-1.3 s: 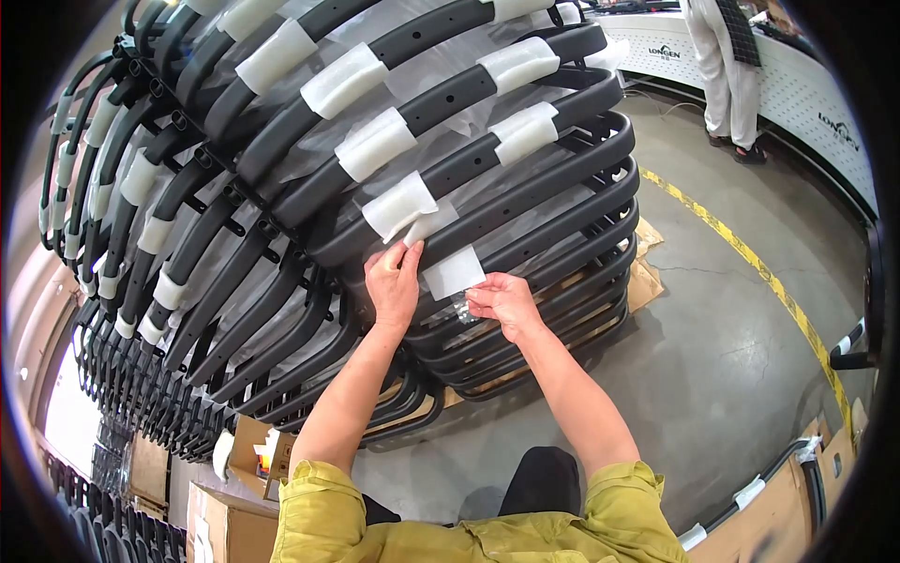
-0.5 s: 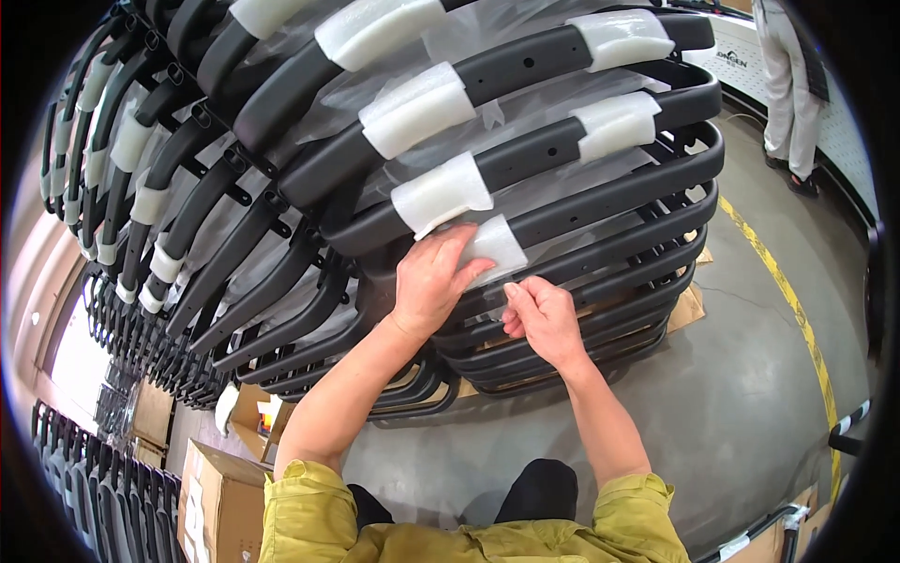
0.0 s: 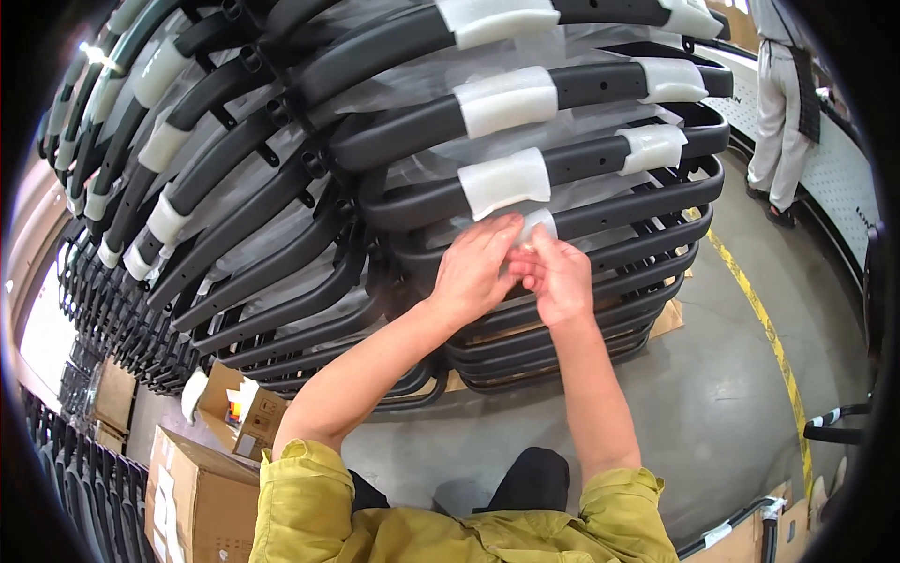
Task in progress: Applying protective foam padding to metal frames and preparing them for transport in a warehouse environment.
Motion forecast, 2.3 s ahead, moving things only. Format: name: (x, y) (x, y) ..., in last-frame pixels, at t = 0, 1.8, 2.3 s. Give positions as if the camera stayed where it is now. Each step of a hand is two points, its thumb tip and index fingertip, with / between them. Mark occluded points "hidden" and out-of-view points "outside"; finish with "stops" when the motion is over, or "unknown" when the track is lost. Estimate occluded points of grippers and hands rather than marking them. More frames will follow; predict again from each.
left hand: (512, 262)/(521, 219) (157, 555)/(156, 560) (167, 559)/outside

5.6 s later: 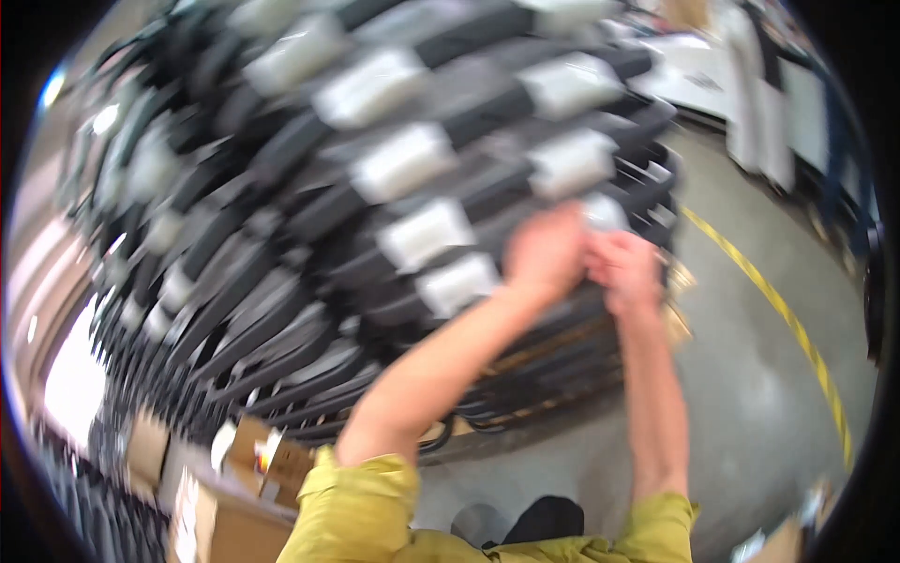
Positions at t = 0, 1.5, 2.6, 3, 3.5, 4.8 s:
white foam sheet: hidden (199, 554) (232, 452) (535, 380) (510, 339) (498, 313)
left hand: (579, 246)/(572, 225) (197, 512)/(192, 518) (220, 449)/(218, 441) (457, 365)/(458, 339) (486, 303)/(477, 297) (489, 336)/(490, 308)
right hand: (592, 235)/(591, 248) (519, 384)/(522, 356) (303, 464)/(287, 433) (549, 396)/(548, 386) (517, 353)/(517, 343) (490, 320)/(489, 337)

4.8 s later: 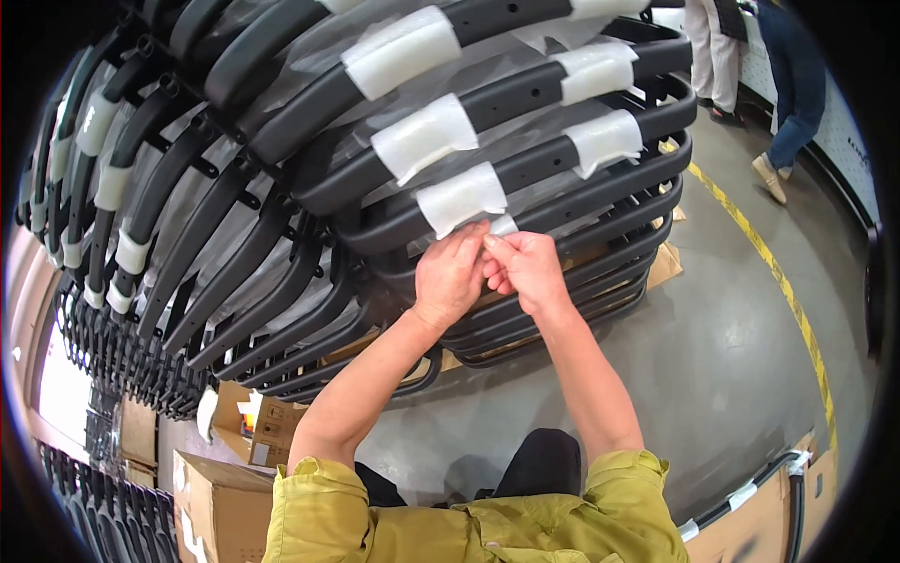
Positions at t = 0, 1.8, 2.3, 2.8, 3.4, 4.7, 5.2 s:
white foam sheet: (499, 228) hidden (486, 242) stops
white foam sheet: hidden (185, 545) (268, 451) (607, 243) (593, 220) (617, 177) hidden
left hand: (485, 257)/(485, 225) (185, 548)/(187, 553) (275, 444)/(270, 430) (568, 195)/(562, 179) (570, 190)/(562, 181) (595, 212)/(597, 180) (603, 182)/(601, 191)
right hand: (487, 237)/(486, 258) (496, 315)/(505, 287) (302, 452)/(288, 424) (620, 252)/(620, 244) (593, 242)/(590, 234) (606, 176)/(601, 198) (606, 196)/(602, 175)

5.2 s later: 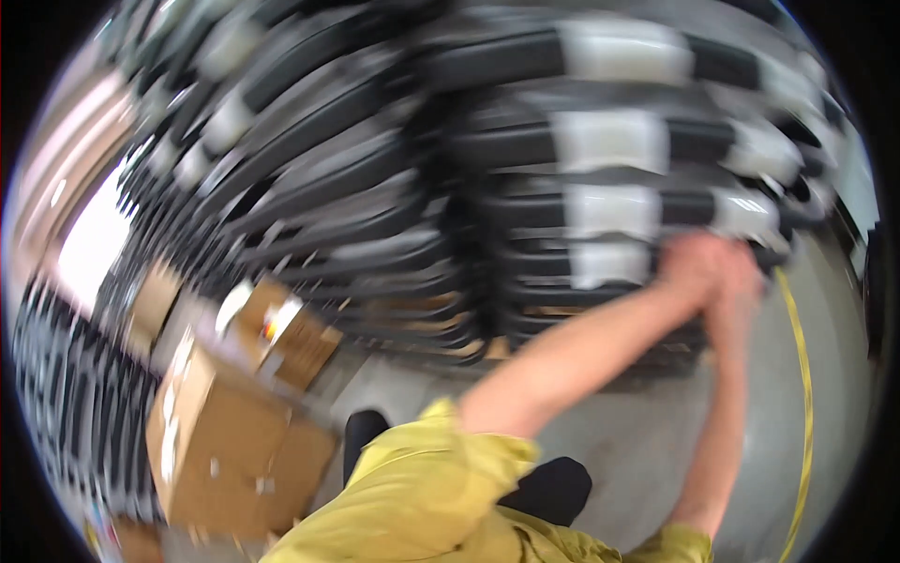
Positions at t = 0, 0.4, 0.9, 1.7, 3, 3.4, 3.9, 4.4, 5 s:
white foam sheet: (193, 350) (193, 350) (192, 350) (166, 425) (533, 398) (592, 333) (584, 324) (589, 307) (589, 298)
left hand: (724, 257)/(717, 262) (386, 332)/(384, 310) (204, 345)/(195, 345) (169, 417)/(167, 424) (509, 351)/(526, 333) (577, 275)/(565, 262) (583, 284)/(572, 275) (569, 301)/(581, 293) (573, 302)/(579, 278)

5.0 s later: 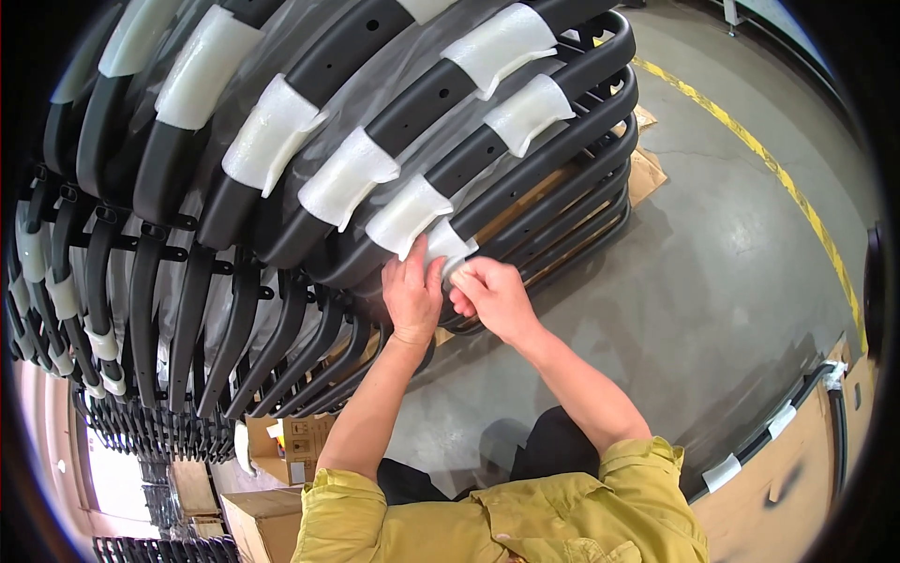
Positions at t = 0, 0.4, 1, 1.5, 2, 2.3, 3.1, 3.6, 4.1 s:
white foam sheet: (447, 248) (432, 234) (413, 219) (432, 197) (443, 179) (459, 199) (447, 279) (448, 302) hidden
left hand: (438, 262)/(423, 238) (411, 266)/(402, 251) (392, 217)/(391, 204) (398, 208)/(412, 184) (401, 207)/(412, 179) (418, 227)/(425, 203) (443, 302)/(414, 285) (436, 375)/(422, 336) outside
right hand: (457, 274)/(456, 286) (410, 236)/(403, 247) (371, 414)/(374, 400) outside/(601, 559) outside outside outside outside outside

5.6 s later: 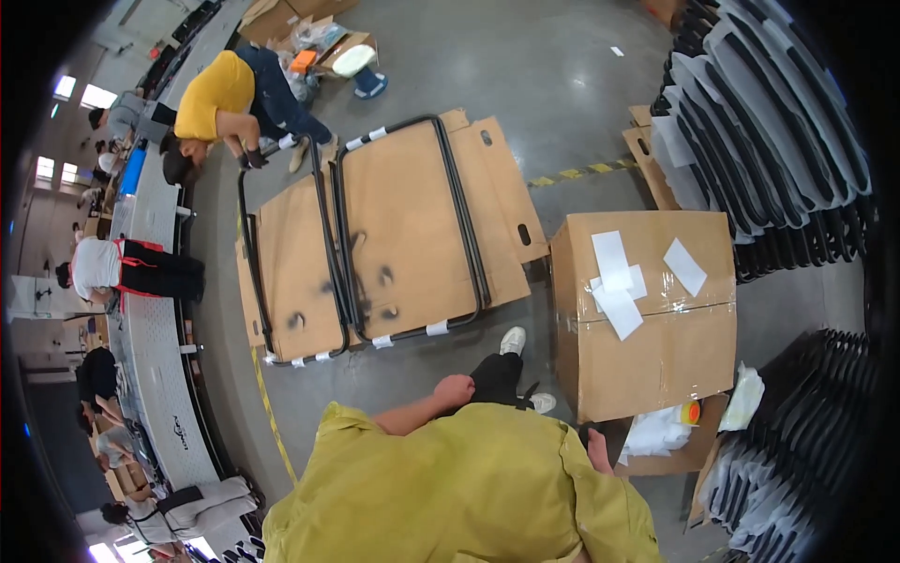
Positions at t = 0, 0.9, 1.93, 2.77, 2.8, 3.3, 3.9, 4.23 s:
left hand: (472, 390)/(470, 390) (439, 413)/(429, 416) (429, 451)/(434, 457) (383, 371)/(388, 371) (383, 369)/(389, 368) (380, 348)/(385, 342) (401, 356)/(400, 351) (404, 359)/(402, 354)
right hand: (579, 434)/(578, 439) (553, 408)/(556, 407) (518, 404)/(515, 412) (512, 319)/(508, 317) (515, 320)/(511, 318) (528, 306)/(520, 309) (531, 302)/(522, 306) (531, 299)/(523, 302)

